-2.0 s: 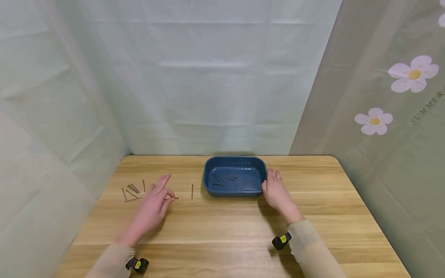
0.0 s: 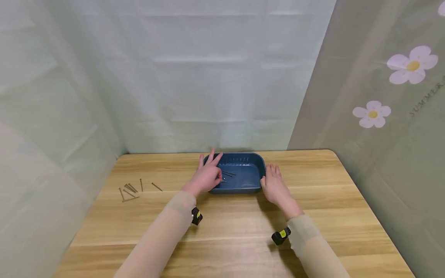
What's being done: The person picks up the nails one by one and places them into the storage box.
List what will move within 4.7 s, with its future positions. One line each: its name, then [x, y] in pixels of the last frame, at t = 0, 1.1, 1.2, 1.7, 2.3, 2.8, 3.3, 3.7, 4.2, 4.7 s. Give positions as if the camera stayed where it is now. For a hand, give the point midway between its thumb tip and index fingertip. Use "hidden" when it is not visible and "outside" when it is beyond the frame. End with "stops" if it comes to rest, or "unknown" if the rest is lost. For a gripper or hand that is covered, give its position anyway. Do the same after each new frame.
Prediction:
left hand: [212, 183] [213, 183] [213, 183] [216, 181] [218, 179] [195, 181] [136, 195] [121, 202] stops

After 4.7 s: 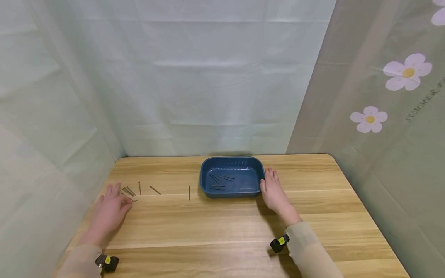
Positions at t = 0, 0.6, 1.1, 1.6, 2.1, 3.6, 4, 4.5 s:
dark metal nail: [131, 202] [132, 203] [131, 204] [134, 199] [166, 188] [230, 179] [231, 182] [228, 182]
left hand: [121, 205] [120, 204] [119, 205] [124, 200] [155, 191] [221, 182] [220, 183] [220, 179]

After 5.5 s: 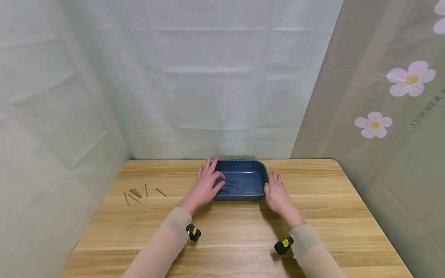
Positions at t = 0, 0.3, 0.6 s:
left hand: [216, 183] [210, 184] [195, 185]

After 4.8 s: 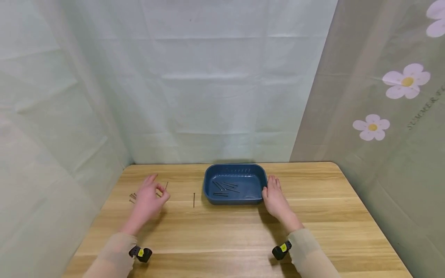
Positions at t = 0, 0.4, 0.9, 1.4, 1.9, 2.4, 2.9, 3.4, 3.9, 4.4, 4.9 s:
dark metal nail: [165, 188] [185, 187] [205, 185] [222, 186] [230, 186] [233, 190] [237, 193] stops
left hand: [155, 195] [174, 193] [195, 192] [210, 192] [218, 191] [222, 193] [226, 190] [225, 191] [223, 190] [221, 191] [218, 192]

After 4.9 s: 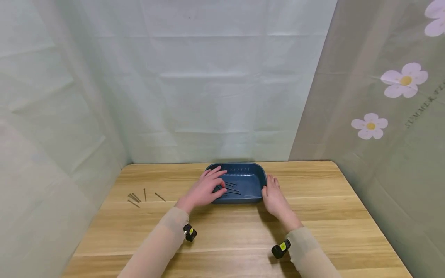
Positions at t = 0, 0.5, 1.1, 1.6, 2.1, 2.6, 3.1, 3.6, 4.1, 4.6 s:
dark metal nail: [133, 203] [133, 203] [133, 203] [133, 203] [135, 203] [130, 203] [132, 202] [132, 203] [133, 203] [143, 201]
left hand: [217, 192] [203, 194] [157, 202] [126, 201] [120, 208] [118, 210] [120, 211] [121, 211] [122, 210] [133, 205]

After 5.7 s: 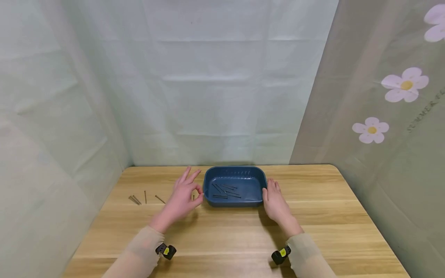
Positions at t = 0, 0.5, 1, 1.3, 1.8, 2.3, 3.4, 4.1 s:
dark metal nail: [203, 194] [220, 190] [228, 191] [229, 190] [234, 193] [237, 194] [237, 196] [232, 199]
left hand: [193, 197] [209, 192] [217, 193] [219, 195] [224, 198] [227, 198] [228, 196] [219, 191]

